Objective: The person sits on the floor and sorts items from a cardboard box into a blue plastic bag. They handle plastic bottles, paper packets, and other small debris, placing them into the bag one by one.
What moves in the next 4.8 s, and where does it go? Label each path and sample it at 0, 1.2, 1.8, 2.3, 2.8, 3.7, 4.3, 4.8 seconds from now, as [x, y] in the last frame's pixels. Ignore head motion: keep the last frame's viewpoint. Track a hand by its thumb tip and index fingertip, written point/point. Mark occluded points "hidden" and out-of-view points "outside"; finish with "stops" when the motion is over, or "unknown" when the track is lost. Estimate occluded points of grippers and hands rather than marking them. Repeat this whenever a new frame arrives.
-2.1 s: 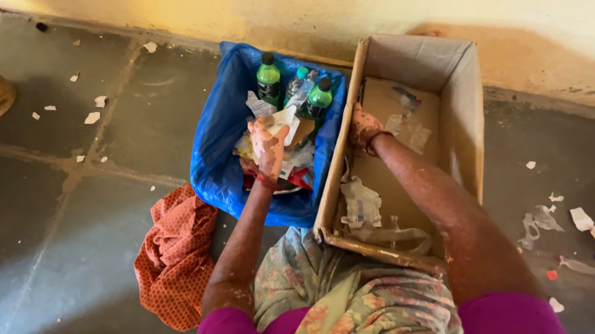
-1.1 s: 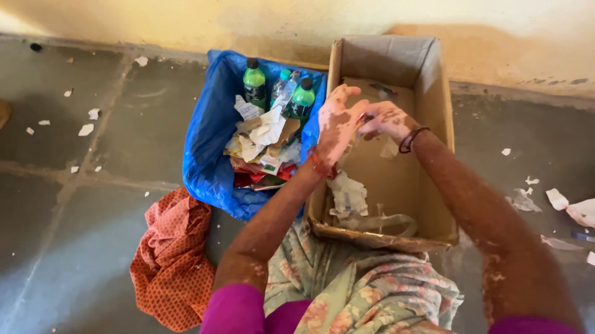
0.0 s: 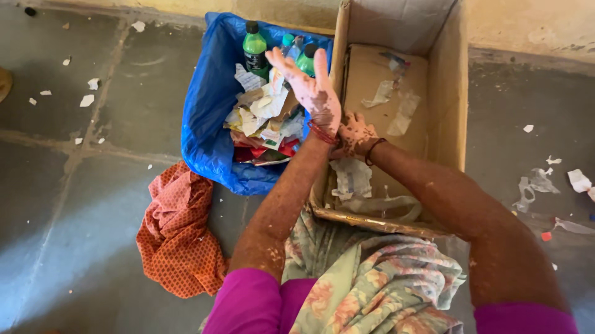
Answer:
clear plastic wrapper piece: [403, 113] [403, 113] [403, 113] [403, 113] [406, 120] [412, 133] [380, 78] hidden
long clear plastic strip: [381, 204] [381, 204] [381, 204] [414, 210] [406, 166] [383, 150] [370, 141] [370, 141]
white wrapper with blue print: [351, 178] hidden [388, 121] [401, 111] stops
left hand: [320, 55]/[270, 52] [353, 59]/[341, 53] [355, 62]/[348, 63] [364, 68]/[357, 71] [363, 72]/[358, 75] [390, 106]/[382, 99] [366, 80]/[362, 79] [319, 57]/[275, 48]
right hand: [333, 160]/[332, 124] [349, 177]/[351, 165] [374, 174]/[366, 166] [381, 203]/[373, 196] [402, 101]/[403, 96] [396, 91]/[394, 87] [390, 85]/[387, 82] [381, 140]/[386, 133]

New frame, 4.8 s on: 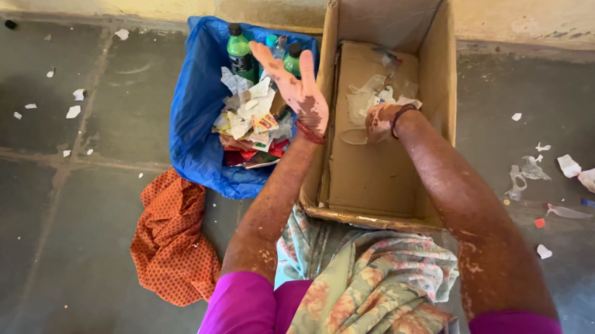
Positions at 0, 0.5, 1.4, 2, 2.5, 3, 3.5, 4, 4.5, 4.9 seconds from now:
long clear plastic strip: [353, 137] [374, 118] [224, 75] [197, 80] [203, 96] stops
white wrapper with blue print: [383, 96] [383, 96] [383, 96] [383, 96] [356, 108] [374, 109] [388, 109] [388, 109] [387, 116] hidden
translucent white plastic scrap: [359, 104] [356, 107] [353, 109] [368, 76] outside hidden hidden hidden hidden hidden
white paper slip: hidden hidden hidden hidden hidden hidden [387, 83] [377, 73] [339, 52] [337, 58]
left hand: [303, 58]/[259, 50] [374, 88]/[373, 87] [295, 58]/[247, 56] [269, 75]/[248, 70] [400, 114]/[402, 113] [395, 123]/[395, 122] [373, 78]/[374, 77] [364, 68]/[368, 80] [335, 45]/[332, 24] [328, 49]/[322, 37]
right hand: [371, 138]/[375, 131] [378, 75]/[375, 83] [350, 134]/[356, 125] [376, 77]/[377, 87] [331, 25]/[335, 22] [291, 89]/[293, 77] [400, 59]/[405, 68] [387, 68]/[386, 63] [377, 111]/[382, 103] [375, 105]/[377, 101]

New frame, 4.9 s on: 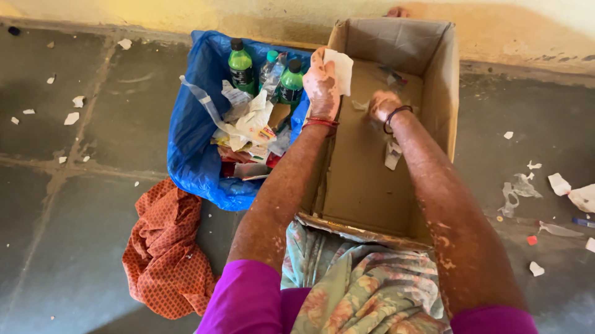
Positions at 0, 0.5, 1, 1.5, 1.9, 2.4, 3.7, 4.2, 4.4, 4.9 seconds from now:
white paper slip: [339, 71] [349, 80] [358, 87] [355, 89] [364, 95] [360, 93] [257, 107] stops
crumpled black and silver wrapper: hidden [373, 83] [373, 76] [374, 77] [375, 67] [381, 67] [236, 108] stops
clear tape scrap: [361, 105] [361, 105] [361, 105] [361, 105] [361, 105] [361, 105] [384, 84] [301, 45] [269, 62] hidden
left hand: [330, 62]/[326, 50] [342, 66]/[339, 59] [354, 73]/[353, 66] [362, 72]/[361, 70] [369, 84]/[368, 78] [366, 80]/[361, 76] [371, 85]/[364, 75] [316, 59]/[297, 37] [303, 68]/[276, 45] [311, 73]/[265, 72]
right hand: [375, 117]/[376, 113] [372, 87]/[374, 76] [378, 75]/[374, 68] [373, 74]/[369, 75] [384, 65]/[384, 62] [399, 54]/[401, 55] [393, 66]/[394, 61] [395, 99]/[401, 97] [388, 131]/[395, 127] [381, 110]/[389, 104]

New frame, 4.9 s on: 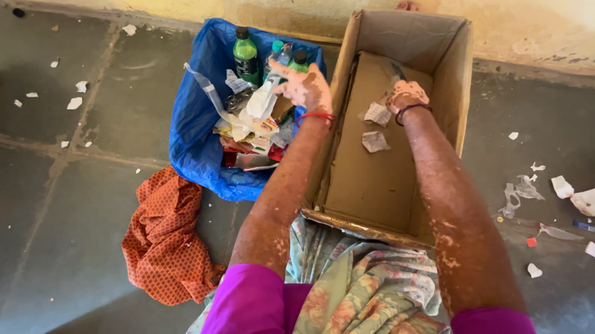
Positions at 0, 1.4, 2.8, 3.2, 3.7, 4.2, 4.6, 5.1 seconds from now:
white paper scrap: [377, 114] [382, 92] [263, 101] [263, 101] hidden hidden hidden hidden
small folded paper scrap: [375, 141] [375, 141] [380, 89] [367, 76] [260, 78] [266, 99] hidden hidden
crumpled clear plastic film: hidden [381, 121] [381, 121] [381, 121] [382, 97] [383, 96] [363, 99] [366, 94]
left hand: [313, 67]/[267, 65] [374, 91]/[370, 91] [358, 68]/[354, 60] [364, 72]/[362, 64] [317, 53]/[275, 52] [377, 89]/[377, 80] [360, 81]/[365, 82] [364, 87]/[364, 88]
right hand: [383, 108]/[392, 102] [393, 75]/[396, 71] [383, 88]/[384, 78] [380, 81]/[381, 77] [366, 125]/[363, 121] [391, 97]/[385, 93] [409, 124]/[413, 116] [417, 129]/[419, 123]

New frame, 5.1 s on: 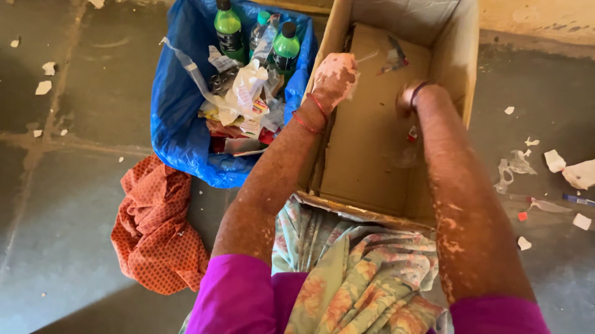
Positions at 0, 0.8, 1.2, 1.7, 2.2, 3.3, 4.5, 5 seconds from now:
crumpled clear plastic film: [355, 77] [355, 77] [357, 73] [363, 67] [260, 65] hidden hidden hidden
small red and white packet: [412, 135] [367, 92] [367, 92] hidden hidden [357, 64] [208, 109] [208, 109]
small clear plastic square: hidden hidden [384, 123] hidden hidden hidden [363, 60] [357, 53]
left hand: [353, 69]/[353, 70] [353, 73]/[352, 75] [355, 74]/[352, 75] [348, 69]/[352, 67] [308, 37]/[259, 35] [352, 64]/[354, 57] [368, 64]/[355, 57] [346, 47]/[343, 53]
right hand: [408, 110]/[411, 104] [390, 141]/[388, 138] [394, 90]/[391, 82] [359, 98]/[355, 92] [370, 102]/[367, 97] [371, 124]/[373, 115] [369, 57]/[369, 53] [398, 52]/[403, 50]

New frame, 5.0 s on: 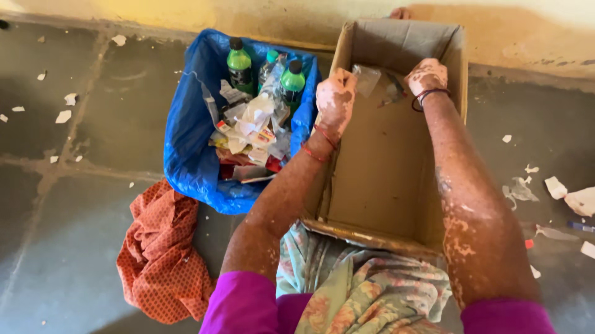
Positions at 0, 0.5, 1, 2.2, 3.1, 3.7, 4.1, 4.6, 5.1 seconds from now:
small clear plastic square: [366, 80] [368, 86] [363, 94] [371, 108] [372, 113] [373, 117] [370, 113] [368, 108] [384, 113]
silver, blue and red foil wrapper: [393, 90] [389, 94] [386, 98] [379, 74] [379, 88] [387, 90] [389, 89] [397, 86] [383, 77]
left hand: [356, 74]/[353, 80] [356, 81]/[355, 88] [352, 87]/[349, 91] [372, 98]/[367, 101] [378, 94]/[370, 99] [375, 108]/[370, 107] [371, 100]/[370, 100] [366, 102]/[364, 98] [366, 77]/[374, 105]
right hand: [404, 79]/[409, 78] [383, 107]/[384, 99] [386, 114]/[380, 95] [397, 90]/[394, 85] [380, 108]/[379, 100] [404, 81]/[401, 85] [411, 78]/[408, 81] [427, 78]/[423, 74] [413, 88]/[403, 75]

